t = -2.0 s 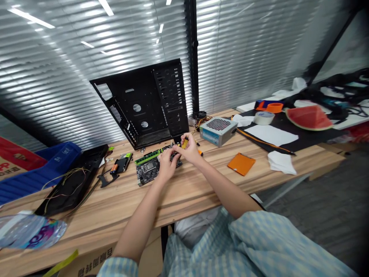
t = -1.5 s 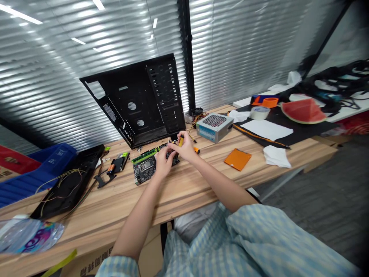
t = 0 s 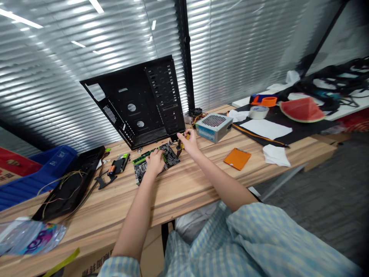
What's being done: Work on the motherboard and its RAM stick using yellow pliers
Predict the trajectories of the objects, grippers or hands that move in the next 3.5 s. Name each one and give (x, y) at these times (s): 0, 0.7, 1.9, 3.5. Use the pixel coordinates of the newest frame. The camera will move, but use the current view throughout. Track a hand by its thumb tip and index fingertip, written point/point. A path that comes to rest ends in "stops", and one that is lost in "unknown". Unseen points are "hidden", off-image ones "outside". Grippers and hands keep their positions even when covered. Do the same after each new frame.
yellow and black long-nose pliers: (184, 140) (185, 140) (181, 146) (179, 151)
left hand: (161, 156)/(166, 154) (161, 157)/(166, 154) (164, 160)/(168, 157) (171, 162)/(173, 159)
right hand: (178, 134)/(186, 134) (180, 133)/(187, 133) (182, 137)/(186, 135) (180, 143)/(182, 143)

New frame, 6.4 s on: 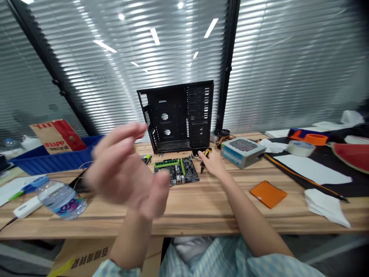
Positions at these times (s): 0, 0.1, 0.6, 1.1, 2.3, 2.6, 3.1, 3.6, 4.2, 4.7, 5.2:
yellow and black long-nose pliers: (205, 157) (205, 156) (196, 158) (187, 157) (187, 157) (187, 156) (185, 157) (186, 157) (184, 155) (187, 155) (189, 156)
left hand: (152, 208)/(92, 190) (187, 144)/(178, 125) (192, 165)/(192, 158) (185, 159)/(186, 158) (186, 161)/(186, 158) (185, 160)/(186, 157) (184, 160)/(184, 158) (184, 160)/(185, 155) (184, 158)/(181, 150) (185, 159)/(178, 152) unknown
right hand: (199, 152)/(202, 157) (199, 151)/(201, 157) (189, 160)/(189, 151) (196, 158)/(190, 149) (192, 159)/(186, 150) (192, 159)/(188, 147) (192, 159)/(185, 151) (191, 161)/(188, 148) (192, 160)/(189, 164) (188, 161)/(190, 154) (188, 158)/(191, 159)

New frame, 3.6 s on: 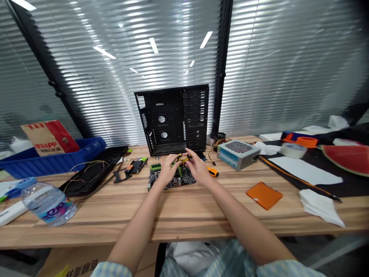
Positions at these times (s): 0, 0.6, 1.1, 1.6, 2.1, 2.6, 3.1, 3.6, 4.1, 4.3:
yellow and black long-nose pliers: (183, 158) (180, 157) (183, 157) (185, 157) (181, 162) (181, 164) (182, 167) (182, 165) (179, 163) (175, 161)
right hand: (187, 162)/(185, 149) (188, 161)/(185, 165) (184, 163)/(187, 155) (184, 159)/(187, 160) (179, 166)/(182, 166) (178, 168)/(180, 168) (188, 162)/(189, 172) (191, 158)/(188, 172) (186, 157)/(184, 171) (186, 156)/(184, 167)

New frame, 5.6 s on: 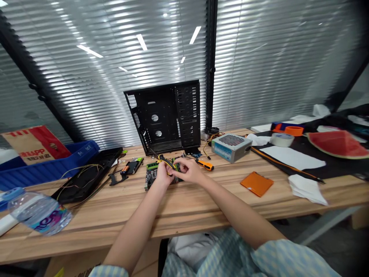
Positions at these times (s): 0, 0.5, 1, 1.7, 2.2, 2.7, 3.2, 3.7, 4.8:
yellow and black long-nose pliers: (163, 160) (162, 160) (162, 158) (169, 153) (170, 149) (166, 151) (169, 152) (177, 153) (176, 155)
left hand: (169, 159)/(166, 164) (169, 156)/(167, 162) (173, 163)/(165, 161) (179, 160)/(171, 157) (179, 160)/(177, 159) (174, 154)/(177, 160) (176, 160)/(175, 162) (180, 166)/(181, 160) (175, 159)/(169, 160)
right hand: (173, 173)/(173, 166) (171, 176)/(174, 170) (171, 175)/(175, 165) (172, 169)/(178, 168) (171, 166)/(171, 164) (172, 164)/(174, 168) (175, 160)/(176, 161) (176, 160)/(175, 158) unknown

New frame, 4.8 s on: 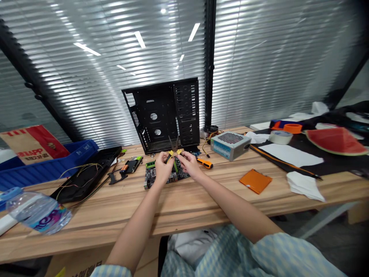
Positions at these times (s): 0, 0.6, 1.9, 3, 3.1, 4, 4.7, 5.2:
left hand: (174, 158)/(168, 158) (170, 153)/(169, 158) (174, 154)/(172, 157) (175, 154)/(173, 158) (176, 155)/(174, 158) (176, 154)/(175, 158) (175, 153)/(174, 157) (182, 160)/(179, 159)

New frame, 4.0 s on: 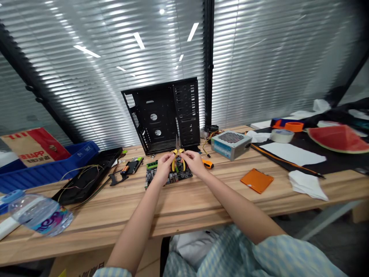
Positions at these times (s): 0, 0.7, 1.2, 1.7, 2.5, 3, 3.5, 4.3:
left hand: (176, 155)/(175, 158) (175, 154)/(174, 157) (182, 160)/(179, 159) (181, 158)/(174, 161) (181, 165)/(178, 165) (178, 168)/(177, 168) stops
right hand: (181, 154)/(182, 160) (180, 157)/(182, 156) (182, 154)/(181, 155) (178, 154)/(179, 155) (177, 162)/(179, 163) stops

